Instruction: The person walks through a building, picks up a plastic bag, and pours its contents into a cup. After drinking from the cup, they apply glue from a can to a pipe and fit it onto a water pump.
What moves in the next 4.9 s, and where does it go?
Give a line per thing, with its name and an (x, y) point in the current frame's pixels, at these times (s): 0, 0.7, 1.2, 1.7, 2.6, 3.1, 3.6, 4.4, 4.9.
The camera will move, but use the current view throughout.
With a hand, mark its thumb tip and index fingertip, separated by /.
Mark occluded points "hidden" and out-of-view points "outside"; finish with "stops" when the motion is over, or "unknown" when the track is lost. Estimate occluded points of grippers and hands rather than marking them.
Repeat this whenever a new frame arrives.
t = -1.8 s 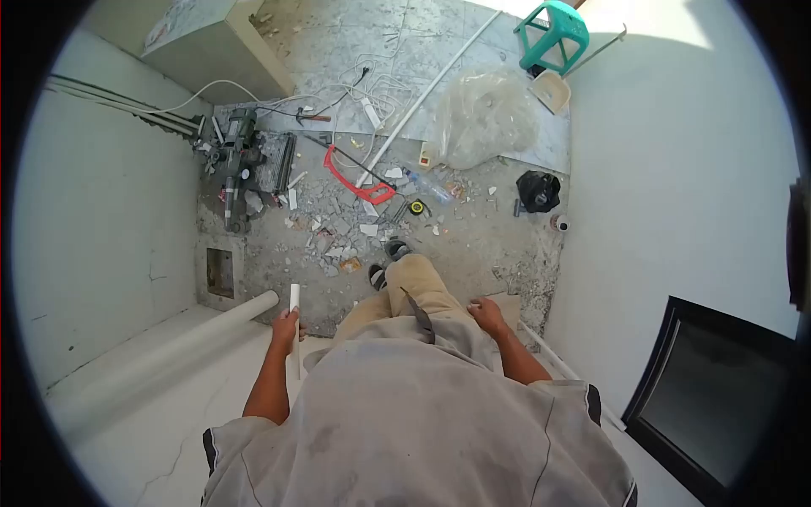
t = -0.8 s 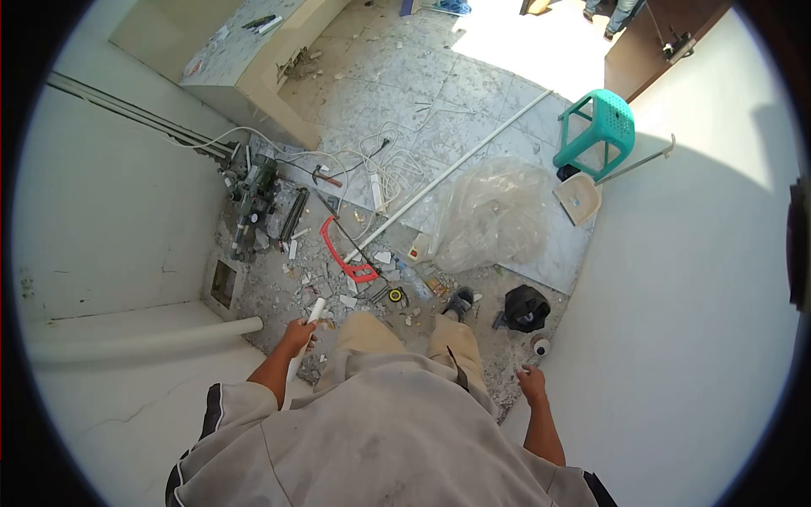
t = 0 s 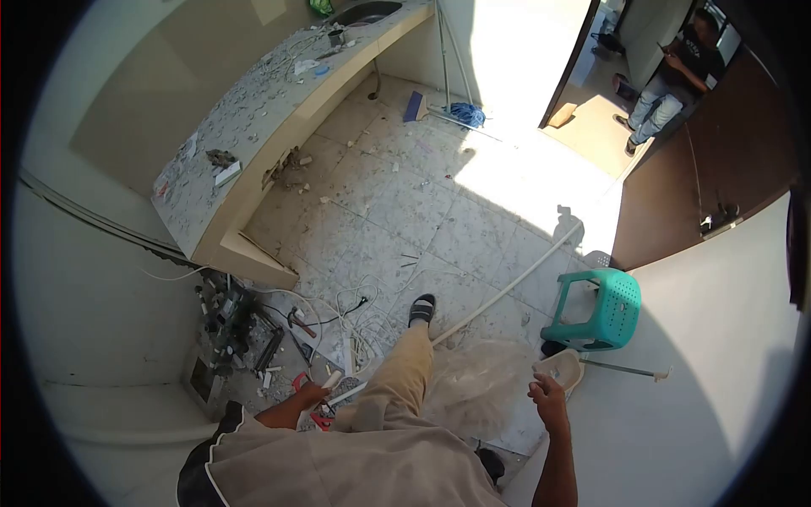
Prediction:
short white PVC pipe: (317, 395) (488, 117) (494, 125) (574, 74) (569, 18) (566, 1) (565, 14) outside outside
left hand: (331, 385)/(325, 389) (504, 116)/(497, 124) (506, 124)/(500, 130) (583, 75)/(575, 78) (579, 52)/(575, 52) (570, 3)/(568, 3) (569, 14)/(565, 15) outside outside
right hand: (531, 387)/(534, 377) (553, 330)/(554, 332) (653, 133)/(655, 136) (636, 133)/(634, 134) (632, 65)/(632, 67) (621, 46)/(620, 48) (604, 10)/(605, 12) (597, 5)/(598, 7) outside

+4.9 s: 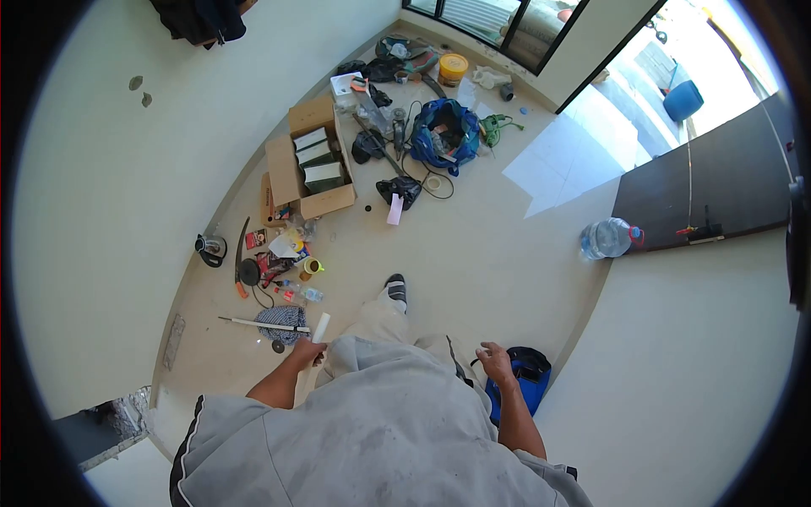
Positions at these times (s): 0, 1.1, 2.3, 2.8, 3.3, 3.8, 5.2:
short white PVC pipe: (312, 351) (430, 160) (400, 161) stops
left hand: (329, 345)/(322, 350) (446, 161)/(434, 169) (402, 157)/(399, 159) stops
right hand: (478, 352)/(484, 344) (498, 142)/(500, 146) (450, 136)/(450, 137) (453, 125)/(452, 126) (450, 122)/(445, 113) (444, 130)/(442, 130) (446, 126)/(442, 126)

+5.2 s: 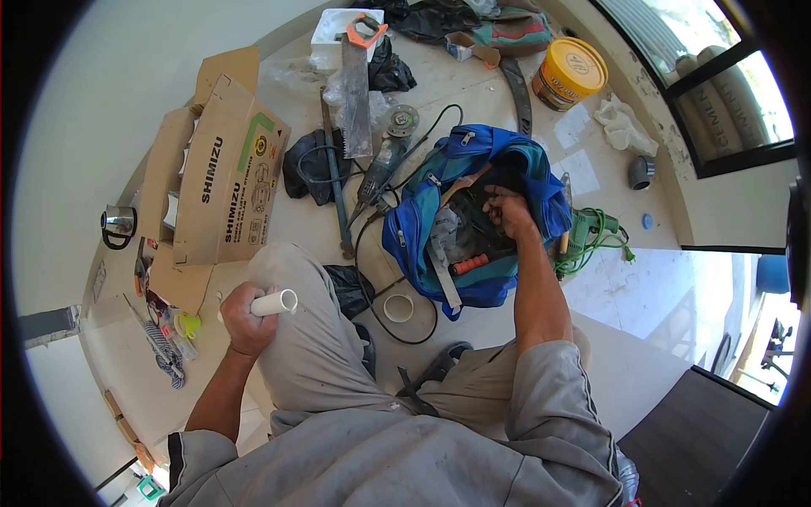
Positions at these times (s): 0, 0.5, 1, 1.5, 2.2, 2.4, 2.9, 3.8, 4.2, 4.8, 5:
short white PVC pipe: (261, 307) (265, 303) (225, 322) (198, 501) outside outside hidden outside hidden (131, 403) (160, 369)
small dark metal tool bit: (494, 207) (490, 205) (496, 229) hidden hidden hidden hidden hidden hidden (140, 413) (153, 389)
left hand: (276, 292)/(261, 303) (280, 290)/(265, 300) (247, 317)/(230, 319) outside/(211, 487) outside outside outside outside unknown
right hand: (493, 199)/(485, 191) (491, 190)/(483, 184) (494, 234)/(487, 245) outside/(624, 506) unknown

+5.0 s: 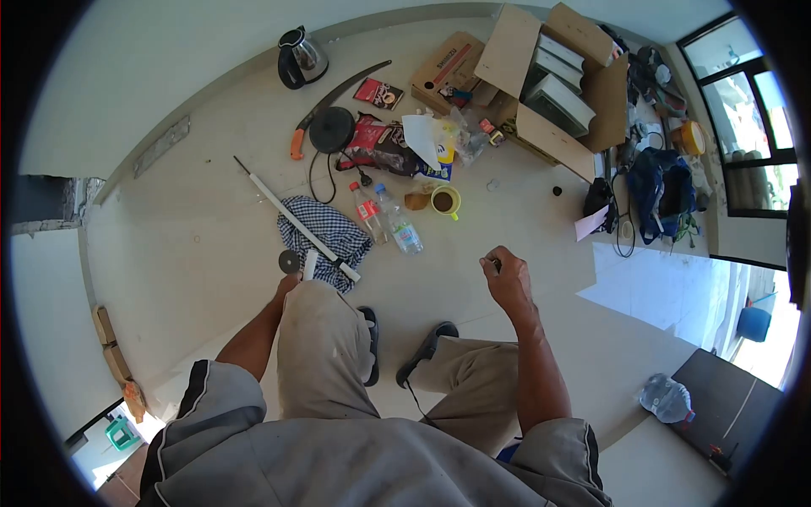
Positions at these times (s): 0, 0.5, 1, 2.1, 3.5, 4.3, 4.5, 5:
small dark metal tool bit: (494, 264) (531, 257) (537, 262) (528, 228) hidden hidden hidden outside
small clear plastic bag with brown contents: (417, 199) (417, 199) (419, 199) (476, 212) (566, 315) (560, 410) (571, 397) outside
left hand: (311, 284)/(303, 283) (318, 242)/(314, 246) (419, 187)/(416, 178) (475, 195)/(472, 199) (580, 302)/(583, 296) (532, 445)/(594, 384) (539, 428)/(587, 379) outside
right hand: (485, 261)/(492, 263) (519, 248)/(524, 253) (524, 252)/(531, 249) (510, 216)/(517, 206) (619, 324)/(614, 316) (589, 456)/(598, 462) (604, 439)/(619, 441) outside

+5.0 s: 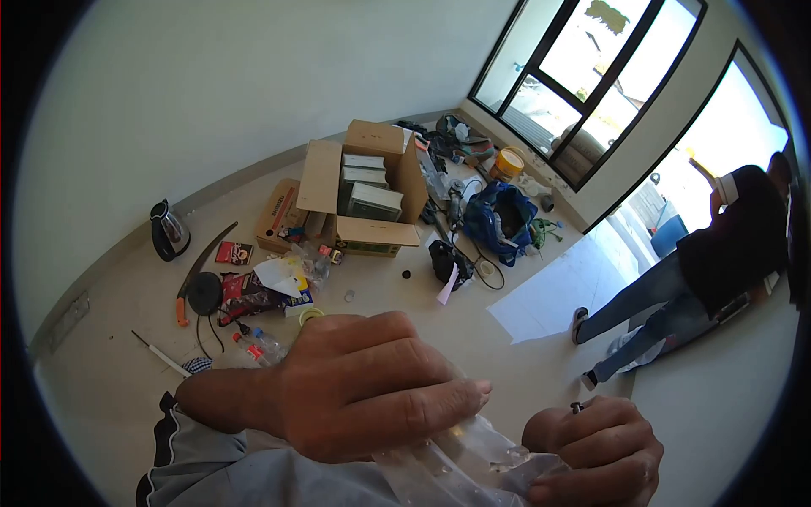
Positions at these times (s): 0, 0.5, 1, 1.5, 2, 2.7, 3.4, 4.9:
small dark metal tool bit: (577, 408) (688, 433) (708, 402) (693, 382) (694, 371) (693, 353) (720, 367) (670, 358)
small clear plastic bag with brown contents: (463, 466) (510, 437) (522, 416) (532, 409) (551, 408) (570, 415) (541, 420) hidden
left hand: (445, 416)/(476, 380) (598, 395)/(585, 446) (635, 390)/(591, 401) (633, 376)/(560, 356) (638, 413)/(547, 411) (662, 408)/(638, 371) (615, 500)/(640, 456) (589, 467)/(581, 465)

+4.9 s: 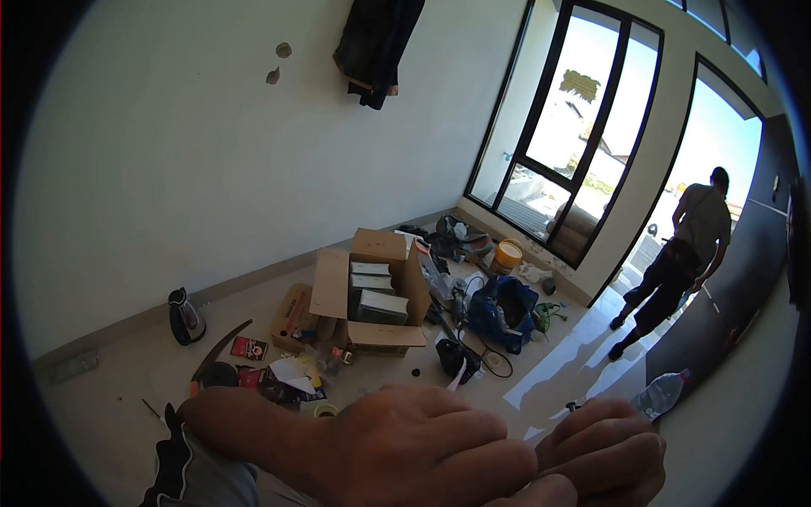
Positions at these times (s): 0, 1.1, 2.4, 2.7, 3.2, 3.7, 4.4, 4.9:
small dark metal tool bit: (572, 407) (439, 441) hidden hidden hidden hidden hidden hidden
small clear plastic bag with brown contents: hidden (410, 455) (370, 361) stops
yellow-green plastic cup: (326, 412) (326, 412) (328, 416) (328, 416) (326, 419) (340, 396) (390, 375) (412, 393)
left hand: (513, 475)/(496, 467) (364, 466)/(357, 419) (250, 455)/(234, 443) (245, 458)/(229, 446) (248, 458)/(233, 446) (257, 448)/(241, 438) stops
right hand: outside (422, 442)/(417, 435) (345, 423)/(348, 418) (339, 427)/(340, 426) (332, 430)/(334, 433) (354, 408)/(354, 411) (421, 390)/(417, 393) (451, 407)/(452, 405)

